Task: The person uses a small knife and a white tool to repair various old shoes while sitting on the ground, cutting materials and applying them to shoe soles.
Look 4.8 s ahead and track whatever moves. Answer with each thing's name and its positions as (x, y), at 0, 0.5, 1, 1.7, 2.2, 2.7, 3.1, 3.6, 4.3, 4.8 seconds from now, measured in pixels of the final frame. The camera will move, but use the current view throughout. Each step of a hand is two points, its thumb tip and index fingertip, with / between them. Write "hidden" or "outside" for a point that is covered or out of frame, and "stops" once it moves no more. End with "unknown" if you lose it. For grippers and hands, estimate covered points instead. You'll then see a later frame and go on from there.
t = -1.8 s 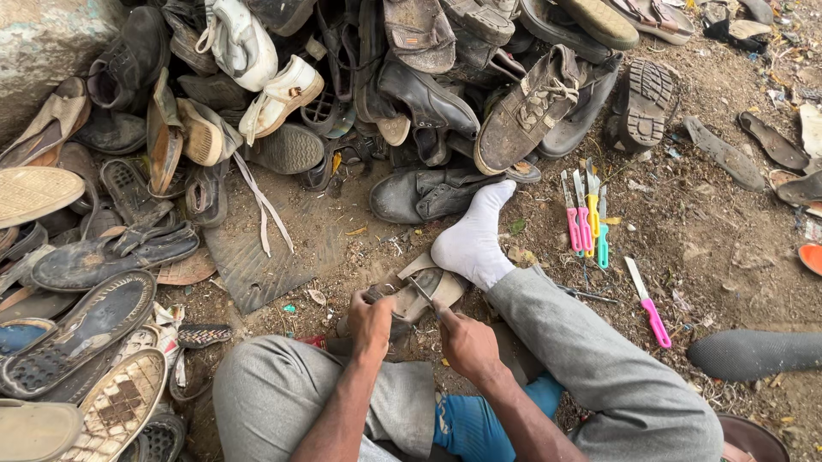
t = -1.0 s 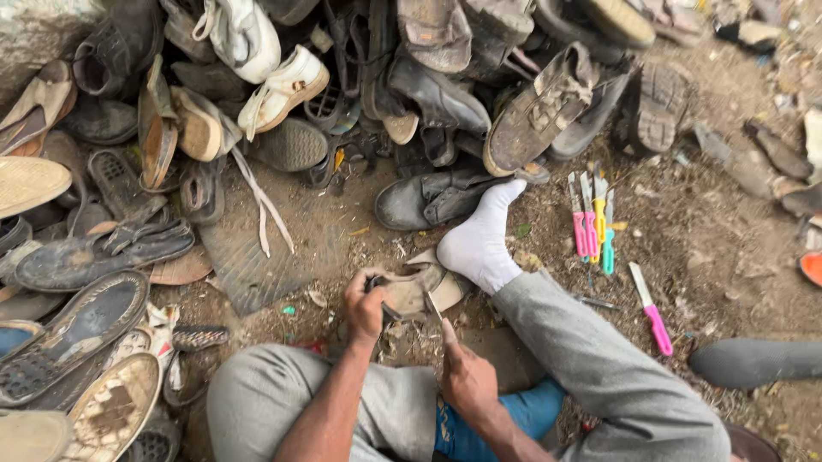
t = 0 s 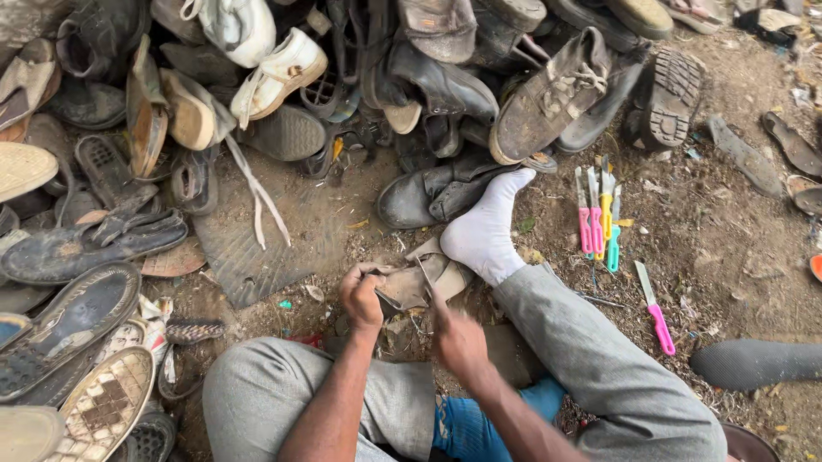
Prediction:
blue-handled knife: (430, 285) (435, 312) (434, 314) (462, 308) (502, 283) (508, 281) (483, 275) (485, 290) (488, 289) (492, 315)
worn grey-brown sandal: (419, 282) (417, 286) (416, 287) (423, 285) (451, 269) (456, 259) (455, 260) (460, 262) (462, 258) (458, 263)
left hand: (374, 277)/(383, 269) (368, 279)/(371, 267) (366, 278)/(366, 266) (393, 283)/(384, 301) (434, 271)/(418, 273) (446, 227)/(443, 233) (443, 229)/(439, 232) (444, 228)/(442, 238) (443, 227)/(437, 235) (438, 232)/(435, 239)
right hand: (441, 318)/(435, 283) (444, 360)/(445, 315) (441, 360)/(443, 317) (469, 337)/(472, 309) (501, 304)/(511, 280) (504, 312)/(519, 281) (479, 308)/(491, 274) (485, 347)/(495, 302) (492, 343)/(497, 296) (492, 370)/(501, 330)

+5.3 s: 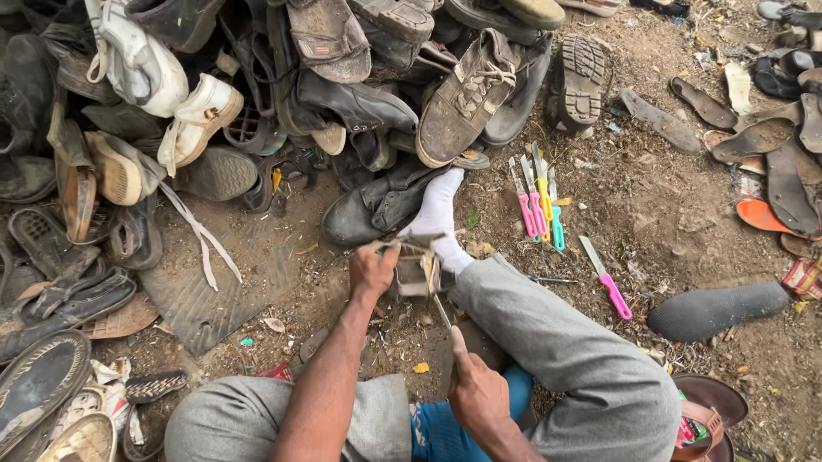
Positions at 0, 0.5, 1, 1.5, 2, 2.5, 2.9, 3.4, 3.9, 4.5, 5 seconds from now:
blue-handled knife: (446, 318) (445, 303) (459, 274) (400, 255) (374, 285) (449, 313) (451, 307) (465, 305) (427, 304) (400, 321) (406, 341)
worn grey-brown sandal: (415, 272) (415, 263) (403, 267) (360, 275) (331, 283) (334, 287) (334, 290) (379, 287) (377, 311) stops
left hand: (394, 244)/(391, 254) (395, 241)/(392, 255) (387, 237)/(386, 239) (344, 236)/(340, 242) (345, 248)/(326, 243) (349, 271)/(309, 262) (335, 282)/(328, 290) (402, 301)/(395, 295) (396, 292)/(384, 300) (377, 297)/(371, 301) (381, 301)/(375, 308)
right hand: (460, 368)/(458, 329) (453, 351)/(453, 313) (432, 285)/(461, 272) (385, 282)/(394, 268) (352, 312)/(362, 300) (434, 339)/(442, 325) (438, 332)/(443, 319) (449, 330)/(455, 314) (439, 323)/(435, 316) (408, 338)/(404, 333) (418, 368)/(411, 345)

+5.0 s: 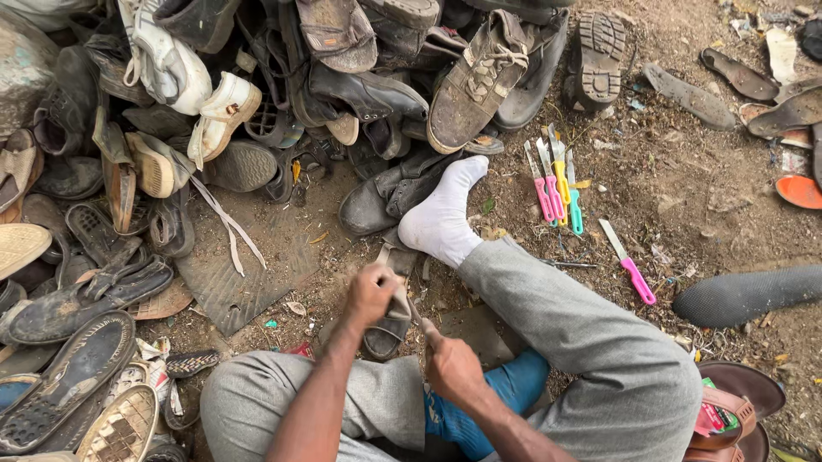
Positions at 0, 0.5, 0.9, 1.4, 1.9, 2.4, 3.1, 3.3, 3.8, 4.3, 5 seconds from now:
blue-handled knife: (421, 320) (423, 315) (412, 309) (413, 322) (409, 360) (411, 341) (414, 369) (415, 371) (428, 358) (433, 332) (413, 322)
worn grey-brown sandal: (390, 295) (385, 284) (385, 281) (384, 288) (387, 289) (384, 291) (385, 292) (386, 288) (388, 277) (390, 275) (394, 279)
left hand: (397, 282)/(392, 289) (391, 283)/(389, 306) (388, 284)/(387, 300) (368, 285)/(375, 291) (368, 285)/(375, 291) (367, 287)/(373, 297) (423, 309)/(384, 297) (406, 311)/(392, 315) (414, 292)/(411, 304) (402, 290)/(391, 305) (389, 296)/(389, 315)
right hand: (433, 345)/(427, 323) (432, 335)/(428, 309) (419, 326)/(417, 317) (425, 350)/(418, 326) (419, 396)/(423, 379) (418, 369)/(415, 353) (422, 395)/(422, 366) (425, 393)/(419, 364) (439, 398)/(436, 357) (444, 357)/(442, 333) (420, 345)/(417, 325)

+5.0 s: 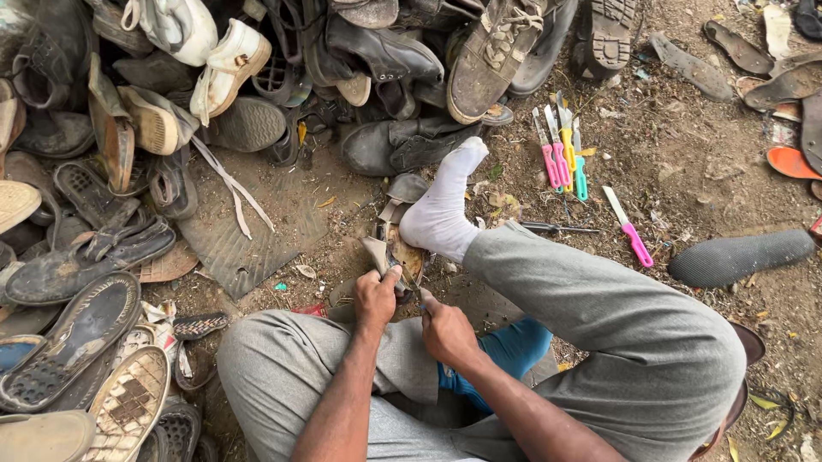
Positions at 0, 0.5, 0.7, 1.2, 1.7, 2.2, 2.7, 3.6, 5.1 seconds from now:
blue-handled knife: (421, 293) (423, 304) (418, 297) (415, 304) (413, 322) (395, 304) (414, 281) (392, 260) (412, 301)
left hand: (396, 267)/(395, 286) (385, 266)/(389, 276) (387, 267)/(388, 280) (374, 269)/(376, 280) (375, 270)/(374, 285) (361, 264)/(360, 276) (361, 247)/(350, 214) (349, 234)/(344, 240) (338, 271)/(332, 277)
right hand: (429, 314)/(425, 295) (433, 332)/(431, 305) (420, 318)/(417, 295) (424, 333)/(423, 302) (428, 365)/(424, 323) (407, 355)/(407, 311) (425, 312)/(422, 285) (403, 295)/(400, 259) (428, 326)/(414, 301)

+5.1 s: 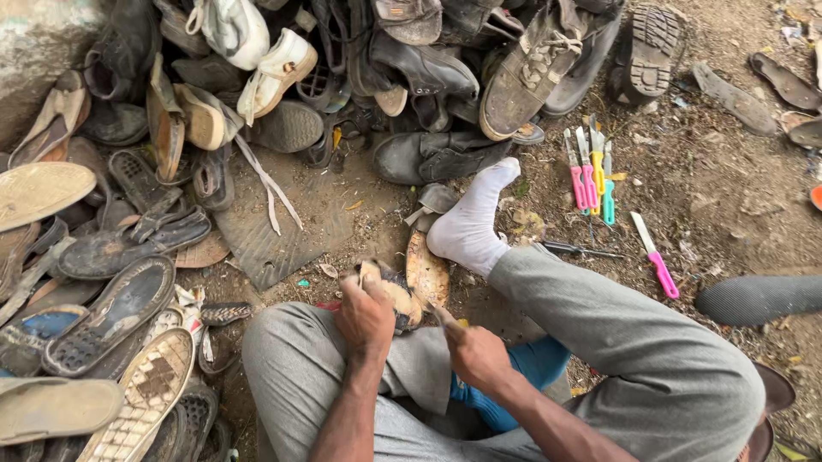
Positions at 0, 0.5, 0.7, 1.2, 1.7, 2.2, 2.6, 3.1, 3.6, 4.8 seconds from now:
blue-handled knife: (438, 312) (449, 276) (469, 261) (463, 270) (422, 298) (450, 318) (424, 301) (437, 317) (450, 313) (556, 274)
worn grey-brown sandal: (426, 263) (429, 264) (430, 271) (431, 270) (435, 277) (436, 279) (435, 270) (429, 272) (429, 272) (397, 263)
dark sandal toe piece with strap: (396, 300) (394, 302) (397, 304) (399, 294) (419, 336) (420, 338) (423, 339) (425, 358) (414, 331) hidden
left hand: (369, 276)/(363, 281) (377, 273)/(381, 252) (426, 327)/(401, 287) (434, 295)/(392, 295) (440, 334)/(390, 313) (439, 351)/(393, 337) (442, 357)/(396, 343) (436, 373)/(395, 362) (412, 338)/(399, 344) (397, 222)/(398, 214)
right hand: (452, 338)/(440, 312) (455, 302)/(453, 277) (474, 291)/(476, 260) (468, 298)/(468, 269) (447, 315)/(434, 302) (488, 331)/(460, 310) (459, 331)/(435, 300) (466, 328)/(436, 311) (433, 337)/(434, 328) (543, 290)/(542, 279)

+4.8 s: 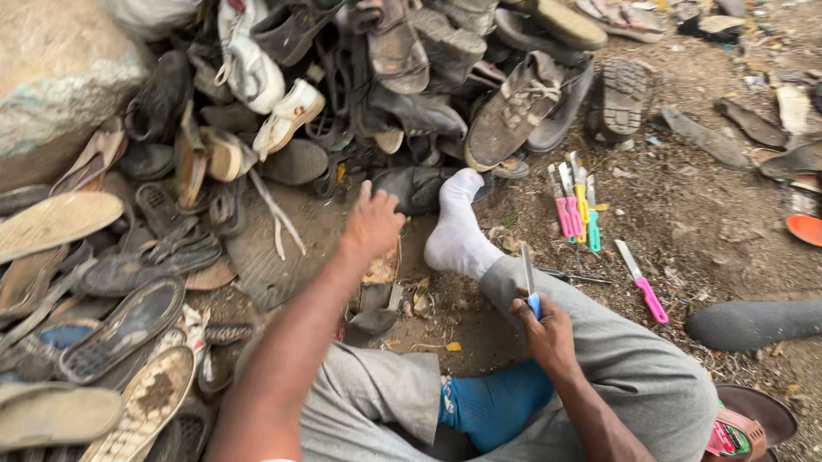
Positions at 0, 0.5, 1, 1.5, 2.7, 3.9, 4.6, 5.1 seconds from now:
blue-handled knife: (530, 287) (505, 295) (452, 306) (414, 281) (407, 298) (442, 294) (436, 299) (424, 289)
worn grey-brown sandal: (379, 276) (404, 249) (397, 246) (399, 245) (398, 246) (395, 250) (403, 252) (403, 252)
left hand: (381, 240)/(383, 233) (411, 294)/(400, 271) (401, 286)/(394, 276) (404, 277)/(398, 275) (394, 273)/(392, 271) (390, 294)/(388, 301) (402, 274)/(395, 298) (401, 276)/(393, 299)
right hand: (518, 302)/(518, 293) (497, 312)/(496, 300) (462, 315)/(461, 316) (425, 291)/(427, 292) (414, 310)/(414, 307) (444, 312)/(440, 310) (440, 307)/(439, 294) (428, 298)/(425, 288)

